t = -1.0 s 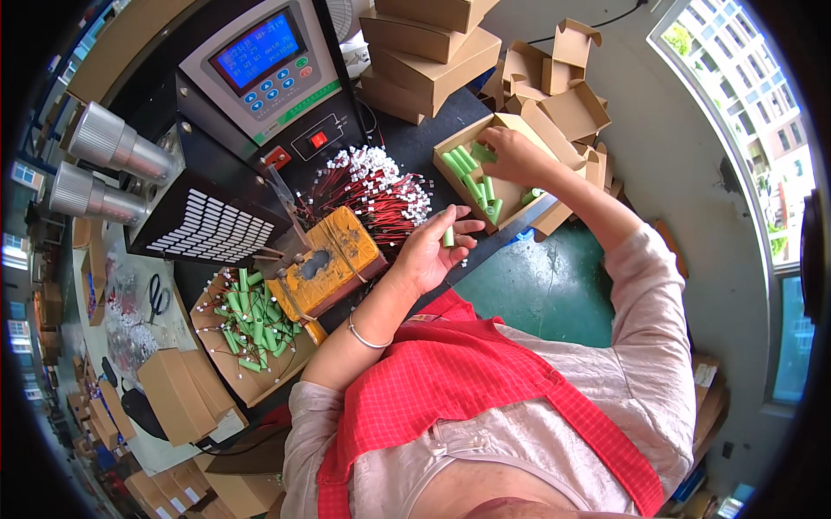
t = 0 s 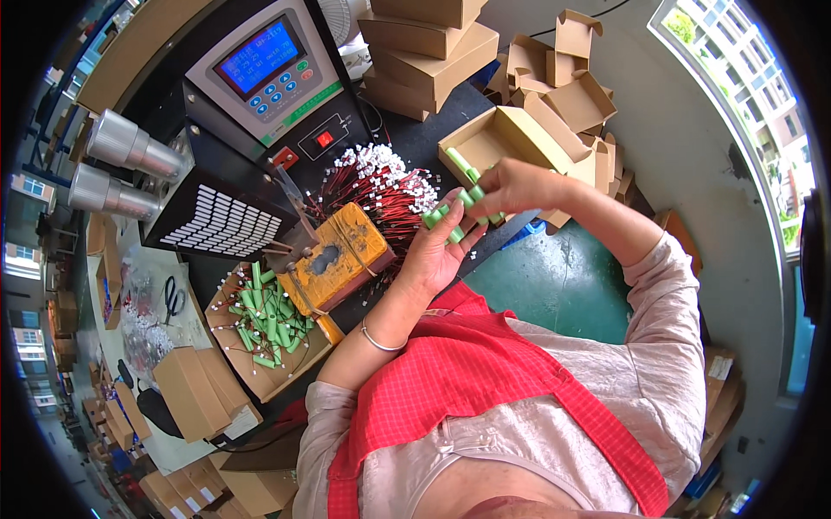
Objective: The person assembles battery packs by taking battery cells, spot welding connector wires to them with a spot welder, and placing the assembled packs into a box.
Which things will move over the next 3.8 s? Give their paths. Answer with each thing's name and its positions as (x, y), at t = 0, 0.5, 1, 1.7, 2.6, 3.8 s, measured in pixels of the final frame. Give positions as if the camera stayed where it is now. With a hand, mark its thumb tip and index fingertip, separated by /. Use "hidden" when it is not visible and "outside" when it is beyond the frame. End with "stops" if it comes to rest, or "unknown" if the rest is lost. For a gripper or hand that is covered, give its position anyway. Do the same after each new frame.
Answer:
bunch of green battery cells: (448, 218) (434, 240) (426, 268) (418, 273) (431, 315) (360, 325)
green battery cell: hidden hidden (460, 156) (445, 239) hidden hidden
red and black connector wire: hidden hidden hidden hidden (424, 195) (394, 307)
left hand: (457, 206)/(461, 192) (450, 229)/(453, 216) (444, 273)/(440, 254) (427, 269)/(426, 247) (443, 318)/(446, 294) (378, 324)/(375, 304)
right hand: (471, 211)/(481, 210) (471, 243)/(471, 226) (468, 166)/(471, 161) (457, 251)/(456, 242) (430, 198)/(434, 192) (400, 310)/(390, 299)

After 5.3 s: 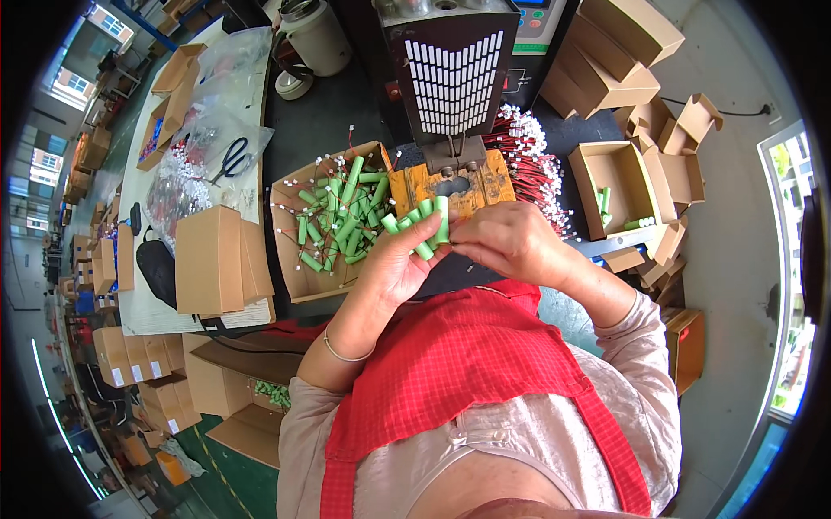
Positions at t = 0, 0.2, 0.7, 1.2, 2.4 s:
bunch of green battery cells: (419, 223) (412, 217) (418, 197) (430, 194) (421, 213)
red and black connector wire: (452, 243) (471, 235) (467, 181) (458, 180) hidden
left hand: (427, 214)/(437, 204) (424, 214)/(430, 199) (445, 207)/(440, 188) (447, 192)/(440, 180) (454, 218)/(448, 194)
right hand: (467, 253)/(460, 233) (495, 248)/(488, 232) (487, 196)/(485, 181) (475, 195)/(469, 179) (570, 193)/(571, 195)

